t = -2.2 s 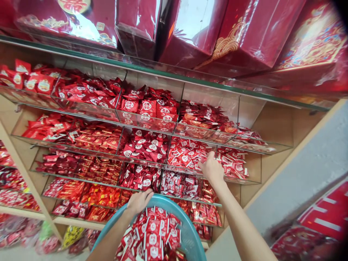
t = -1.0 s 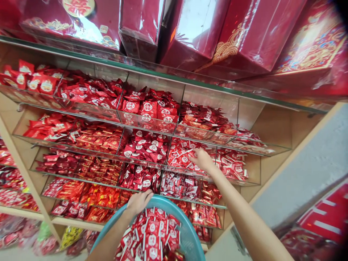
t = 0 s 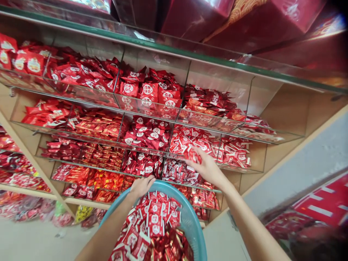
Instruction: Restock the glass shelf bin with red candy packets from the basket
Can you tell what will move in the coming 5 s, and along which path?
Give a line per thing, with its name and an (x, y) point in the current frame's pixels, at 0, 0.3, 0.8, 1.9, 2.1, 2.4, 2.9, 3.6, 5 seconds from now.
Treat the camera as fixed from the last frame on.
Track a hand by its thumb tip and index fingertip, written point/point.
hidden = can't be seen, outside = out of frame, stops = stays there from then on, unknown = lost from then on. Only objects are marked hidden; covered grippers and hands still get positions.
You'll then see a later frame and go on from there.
blue plastic basket of candy: (154, 231) (155, 230) (155, 230) (154, 227) (154, 227) (155, 229) (154, 228) (153, 218) (153, 214)
handful of red and white candy packets: (193, 155) (173, 194) (174, 209) (162, 197) hidden hidden hidden hidden hidden
right hand: (187, 160)/(190, 147) (172, 201)/(170, 188) (174, 213)/(172, 200) (159, 199)/(158, 187) (156, 200)/(155, 187) (144, 200)/(144, 203) (149, 200)/(145, 204) (184, 151)/(182, 149) (186, 146)/(189, 144)

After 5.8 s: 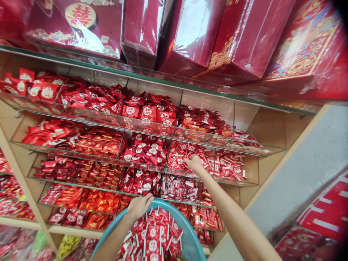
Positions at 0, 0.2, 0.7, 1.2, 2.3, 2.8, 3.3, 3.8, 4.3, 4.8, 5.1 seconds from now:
blue plastic basket of candy: (152, 240) (152, 241) (151, 241) (152, 240) outside outside outside outside (152, 250) (152, 243) (152, 243)
handful of red and white candy packets: hidden (185, 157) (179, 159) hidden (175, 229) (176, 240) (175, 236) hidden hidden hidden hidden
right hand: (185, 159)/(187, 162) (182, 157)/(186, 157) (177, 160)/(183, 155) unknown

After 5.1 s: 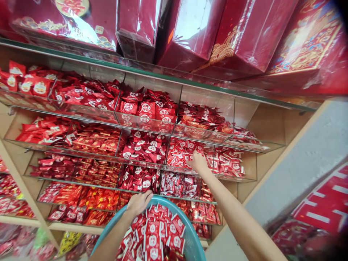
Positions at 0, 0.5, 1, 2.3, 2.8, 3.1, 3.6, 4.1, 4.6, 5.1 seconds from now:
blue plastic basket of candy: (152, 239) (152, 238) (152, 237) (152, 237) (152, 238) (152, 240) (153, 248) (153, 254) (153, 257) (153, 258)
handful of red and white candy packets: hidden hidden hidden hidden hidden (188, 156) (193, 155) (163, 219) (157, 223) hidden
right hand: (188, 161)/(194, 155) (186, 160)/(191, 154) (182, 160)/(187, 154) (185, 164)/(190, 157) unknown

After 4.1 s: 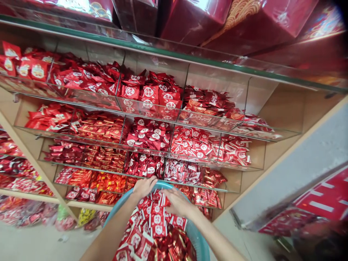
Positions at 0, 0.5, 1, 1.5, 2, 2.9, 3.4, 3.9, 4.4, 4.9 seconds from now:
blue plastic basket of candy: (157, 230) (157, 231) (157, 232) (157, 233) (157, 235) (156, 225) (156, 218) (156, 216) stops
handful of red and white candy packets: hidden hidden hidden hidden hidden hidden hidden (192, 139) (179, 140) (193, 141)
right hand: (167, 211)/(160, 193) (163, 212)/(154, 197) (160, 212)/(155, 190) (147, 218)/(145, 196) (172, 213)/(168, 192) (173, 182)/(170, 173) (173, 137)/(174, 141) (194, 135)/(193, 136) (175, 143)/(179, 137) (192, 147)/(192, 136)

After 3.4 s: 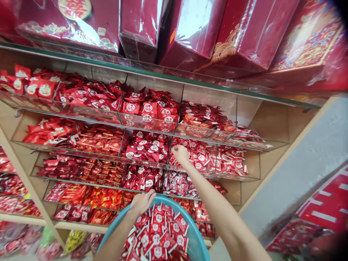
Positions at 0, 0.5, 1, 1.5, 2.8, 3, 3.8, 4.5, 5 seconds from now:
handful of red and white candy packets: hidden (190, 150) (178, 151) (191, 152) hidden hidden hidden (181, 155) (180, 158)
right hand: (172, 149)/(173, 152) (192, 147)/(191, 147) (174, 155)/(178, 148) (191, 159)/(190, 147) (188, 166)/(186, 160) (191, 165)/(187, 159) (173, 164)/(175, 148) (179, 163)/(183, 150) (179, 166)/(180, 151)

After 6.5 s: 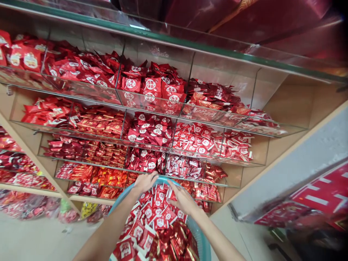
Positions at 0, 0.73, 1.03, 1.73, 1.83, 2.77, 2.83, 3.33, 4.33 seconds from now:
blue plastic basket of candy: (158, 228) (158, 222) (159, 223) (158, 215) (158, 214) (157, 212) stops
handful of red and white candy packets: (172, 196) (155, 197) hidden hidden hidden hidden hidden hidden hidden
right hand: (169, 203)/(168, 180) (155, 201)/(155, 182) (162, 193)/(163, 174) (173, 176)/(173, 164) (187, 159)/(187, 150) (206, 145)/(204, 141) (205, 144)/(204, 141) (189, 146)/(188, 142) (188, 151)/(186, 144)

